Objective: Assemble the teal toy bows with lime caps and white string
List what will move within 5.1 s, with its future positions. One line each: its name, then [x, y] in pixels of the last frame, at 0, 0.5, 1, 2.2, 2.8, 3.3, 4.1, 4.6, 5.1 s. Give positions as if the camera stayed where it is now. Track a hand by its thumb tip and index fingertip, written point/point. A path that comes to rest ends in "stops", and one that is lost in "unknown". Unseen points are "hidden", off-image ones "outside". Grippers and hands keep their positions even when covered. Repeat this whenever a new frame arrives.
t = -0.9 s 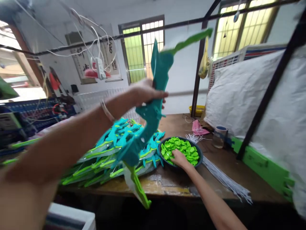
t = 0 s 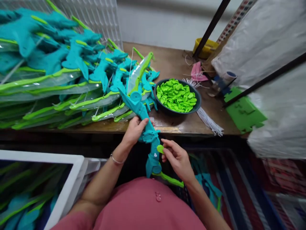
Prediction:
teal toy bow with lime limbs: [149, 134] [156, 129] [155, 133] [149, 133] [156, 140] [157, 140] [157, 141] [152, 131] [164, 148]
lime plastic cap: [161, 149] [157, 140] [157, 140] [150, 139] [154, 145] [155, 147] hidden hidden hidden
lime plastic cap: hidden hidden hidden hidden hidden hidden hidden [175, 93] [171, 148]
left hand: [152, 119]/[149, 119] [153, 124]/[151, 115] [152, 127]/[151, 119] [153, 142]/[152, 124] [156, 147]/[154, 130] [153, 147]/[157, 132] [153, 139]/[151, 136] [148, 129]/[149, 127] [162, 143]/[162, 139]
right hand: [164, 149]/[160, 141] [160, 142]/[161, 140] [161, 144]/[159, 143] [154, 144]/[149, 138] [157, 145]/[157, 134] [158, 145]/[158, 136] [171, 97]/[171, 95] [174, 96]/[172, 95] [176, 148]/[175, 149]

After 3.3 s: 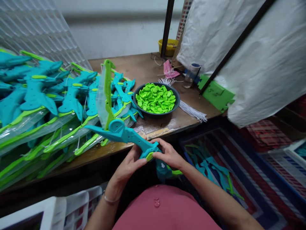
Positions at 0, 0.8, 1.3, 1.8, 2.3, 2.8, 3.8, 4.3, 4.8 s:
teal toy bow with lime limbs: [149, 148] [149, 150] [142, 141] [158, 154] [163, 163] [161, 163] [159, 164] [162, 167] [163, 169]
lime plastic cap: hidden hidden [153, 96] [162, 153] [167, 162] [163, 164] [164, 168] [165, 170] [167, 174]
left hand: [147, 158]/[147, 141] [144, 149]/[142, 146] [137, 141]/[139, 137] [154, 151]/[154, 145] [161, 158]/[160, 151] [165, 165]/[160, 154] [166, 169]/[160, 156] [165, 173]/[160, 158] [170, 178]/[163, 163]
right hand: [152, 153]/[149, 143] [152, 100]/[151, 99] [153, 100]/[150, 99] [167, 151]/[166, 153] [170, 158]/[166, 161] [167, 164]/[161, 163] [168, 168]/[162, 169] [167, 169]/[163, 156] [169, 169]/[165, 160]

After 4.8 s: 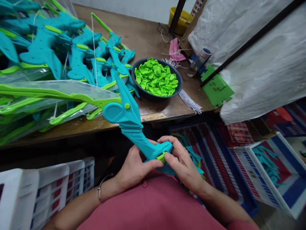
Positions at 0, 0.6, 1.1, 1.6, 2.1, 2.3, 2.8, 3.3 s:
teal toy bow with lime limbs: [158, 152] [155, 150] [152, 146] [154, 143] [150, 136] [145, 140] [149, 149] [143, 151]
lime plastic cap: hidden hidden hidden hidden [151, 130] [146, 135] hidden hidden
lime plastic cap: [161, 157] [160, 154] [155, 150] [155, 149] [151, 142] [152, 144] [153, 149] hidden
white string: hidden hidden hidden hidden hidden [190, 100] [163, 120] [164, 132]
left hand: [164, 161]/[158, 146] [160, 157]/[157, 145] [156, 149]/[151, 141] [151, 140]/[152, 137] [139, 133]/[143, 131] [136, 132]/[137, 134] [151, 143]/[154, 138] [156, 151]/[157, 146]
right hand: [164, 153]/[160, 143] [163, 154]/[160, 140] [158, 147]/[157, 141] [156, 150]/[157, 141] [191, 108]/[191, 110] [193, 110]/[194, 113] [161, 142]/[162, 146] [148, 172]/[148, 175]

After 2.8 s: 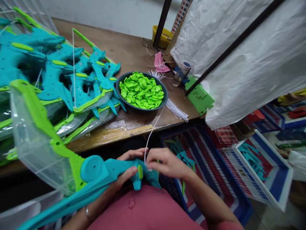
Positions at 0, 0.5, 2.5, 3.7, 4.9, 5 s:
teal toy bow with lime limbs: [135, 172] [128, 176] [89, 179] [87, 175] [139, 160] [146, 165]
lime plastic cap: [140, 172] hidden hidden hidden [141, 165] [147, 170]
white string: [150, 135] [152, 149] [162, 129] [156, 125] [180, 151] [186, 155]
left hand: [138, 165]/[141, 157] [143, 175]/[144, 167] [44, 203]/[42, 205] [41, 193]/[45, 200] unknown
right hand: [149, 161]/[151, 164] [135, 202]/[136, 205] [163, 130]/[158, 130] [156, 125]/[154, 128] [182, 151]/[181, 154] [188, 156]/[187, 158]

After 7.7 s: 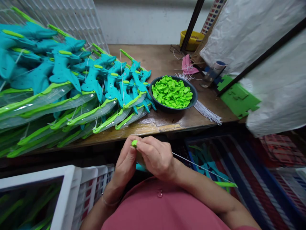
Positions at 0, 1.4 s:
white string: [191, 162] [182, 153]
left hand: [133, 145]/[141, 145] [138, 150]/[140, 152]
right hand: [139, 150]/[132, 147] [136, 150]/[144, 152]

